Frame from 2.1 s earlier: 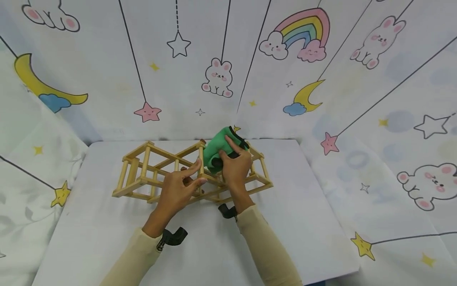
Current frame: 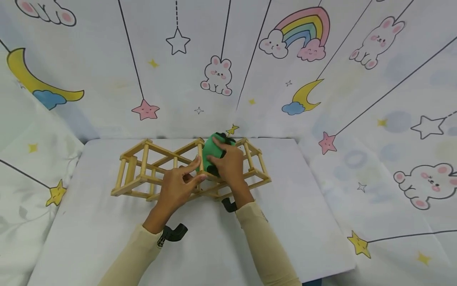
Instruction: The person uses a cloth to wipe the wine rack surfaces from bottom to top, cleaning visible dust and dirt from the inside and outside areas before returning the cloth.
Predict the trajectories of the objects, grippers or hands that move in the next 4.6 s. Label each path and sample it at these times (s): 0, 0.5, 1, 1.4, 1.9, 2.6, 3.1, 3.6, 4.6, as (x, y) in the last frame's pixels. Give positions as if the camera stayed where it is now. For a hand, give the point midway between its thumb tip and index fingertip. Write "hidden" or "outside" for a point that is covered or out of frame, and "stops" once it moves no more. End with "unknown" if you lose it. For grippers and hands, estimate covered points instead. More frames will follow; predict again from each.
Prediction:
green cloth with black trim: (215, 152) (217, 153) (218, 153) (224, 137) (195, 130) (179, 146) (176, 147) (179, 151) (176, 134)
left hand: (204, 167) (205, 167) (206, 168) (203, 168) (152, 167) (146, 171) (147, 172) stops
right hand: (212, 143) (216, 144) (217, 142) (224, 127) (195, 123) (176, 141) (173, 145) (174, 149) (172, 137)

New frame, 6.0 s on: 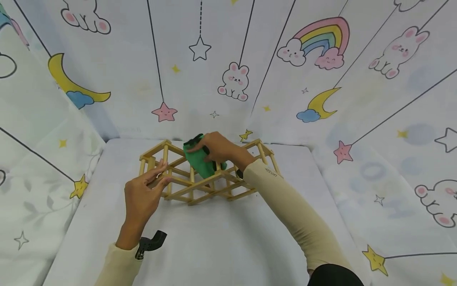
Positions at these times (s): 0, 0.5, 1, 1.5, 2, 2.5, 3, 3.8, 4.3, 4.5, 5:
green cloth with black trim: (201, 156) (230, 123) (235, 145) (227, 155) (219, 169) (212, 174) (210, 174) (209, 171) (211, 173) (210, 171) (213, 174)
right hand: (193, 149) (228, 117) (233, 141) (225, 155) (218, 166) (205, 167) (201, 167) (201, 166) stops

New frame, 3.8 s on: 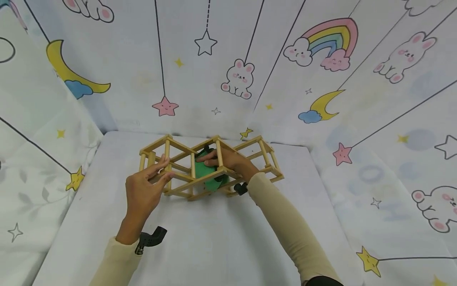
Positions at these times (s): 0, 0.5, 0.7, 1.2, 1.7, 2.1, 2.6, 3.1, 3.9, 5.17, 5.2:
green cloth with black trim: (210, 169) (212, 171) (211, 169) (214, 172) (215, 172) (221, 168) (240, 149) (227, 131) (186, 158) (187, 147) (188, 146)
right hand: (203, 163) (205, 162) (204, 161) (206, 162) (209, 163) (219, 163) (241, 141) (229, 123) (182, 156) (183, 140) (183, 139)

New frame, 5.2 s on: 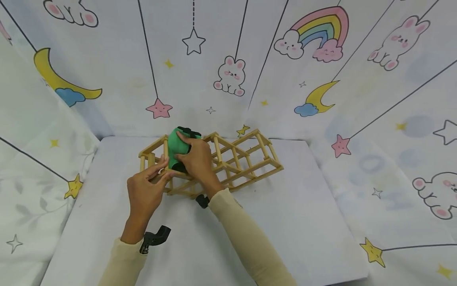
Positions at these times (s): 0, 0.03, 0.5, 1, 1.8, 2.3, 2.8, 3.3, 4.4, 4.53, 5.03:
green cloth with black trim: (181, 148) (182, 147) (182, 148) (175, 141) (159, 124) (145, 136) (146, 148) (136, 136) (149, 152) (144, 146) (135, 138)
left hand: (172, 166) (172, 166) (173, 164) (175, 165) (166, 169) (146, 181) stops

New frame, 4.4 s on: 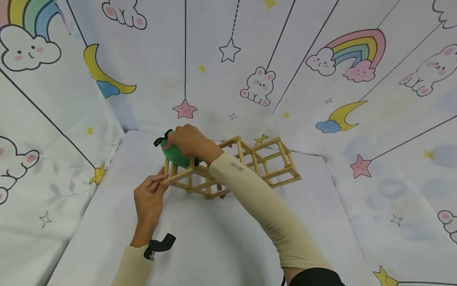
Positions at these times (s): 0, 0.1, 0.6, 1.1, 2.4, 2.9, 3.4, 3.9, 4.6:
green cloth with black trim: (175, 150) (171, 143) (165, 135) (175, 146) (193, 170) (196, 177) (196, 170) (228, 144) (239, 212)
right hand: (171, 146) (169, 141) (164, 138) (170, 136) (195, 167) (190, 167) (195, 165) (230, 141) (252, 209)

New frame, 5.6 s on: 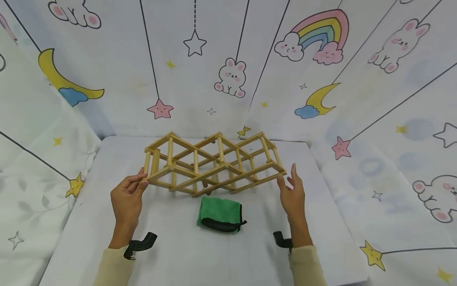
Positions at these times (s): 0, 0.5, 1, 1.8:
wooden lattice wine rack: (213, 164) (211, 156) (212, 149) (213, 140)
left hand: (148, 176) (148, 164) (150, 153) (156, 142)
right hand: (286, 171) (277, 156) (274, 147) (273, 142)

